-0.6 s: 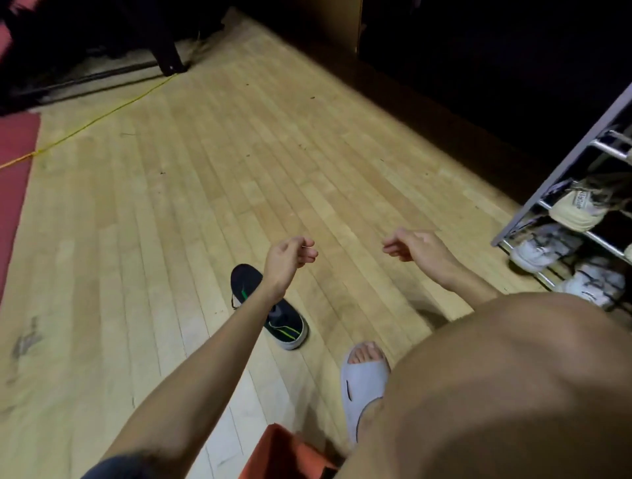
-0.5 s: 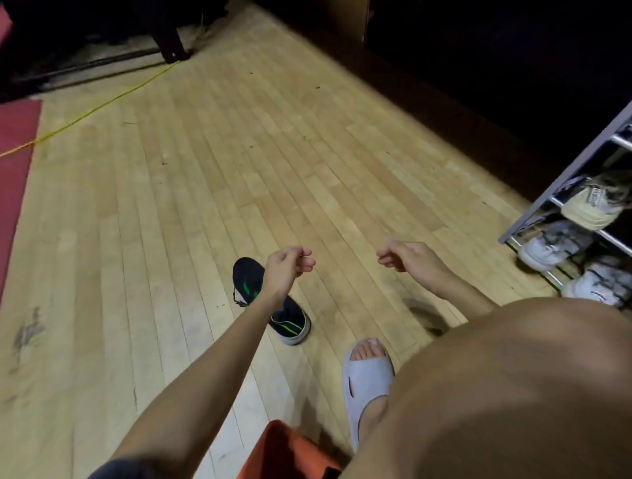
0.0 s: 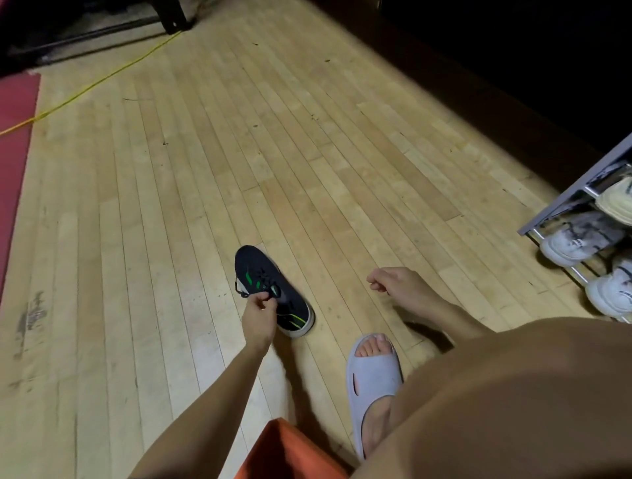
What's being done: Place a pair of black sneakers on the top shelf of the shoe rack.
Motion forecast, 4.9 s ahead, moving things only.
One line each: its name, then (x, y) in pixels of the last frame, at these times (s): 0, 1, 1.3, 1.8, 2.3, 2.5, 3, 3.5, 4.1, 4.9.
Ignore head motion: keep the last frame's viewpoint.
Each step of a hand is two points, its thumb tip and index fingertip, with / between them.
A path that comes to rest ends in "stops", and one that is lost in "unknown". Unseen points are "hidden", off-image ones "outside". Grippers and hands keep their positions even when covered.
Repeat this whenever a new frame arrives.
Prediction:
black sneaker with green stripes: (274, 290) (327, 288) (389, 240) outside outside hidden outside outside hidden hidden
left hand: (272, 301)/(270, 300) (328, 310)/(325, 313) (380, 264)/(378, 262) outside outside unknown
right hand: (373, 275)/(371, 291) (385, 271)/(374, 286) (445, 231)/(444, 224) outside outside unknown

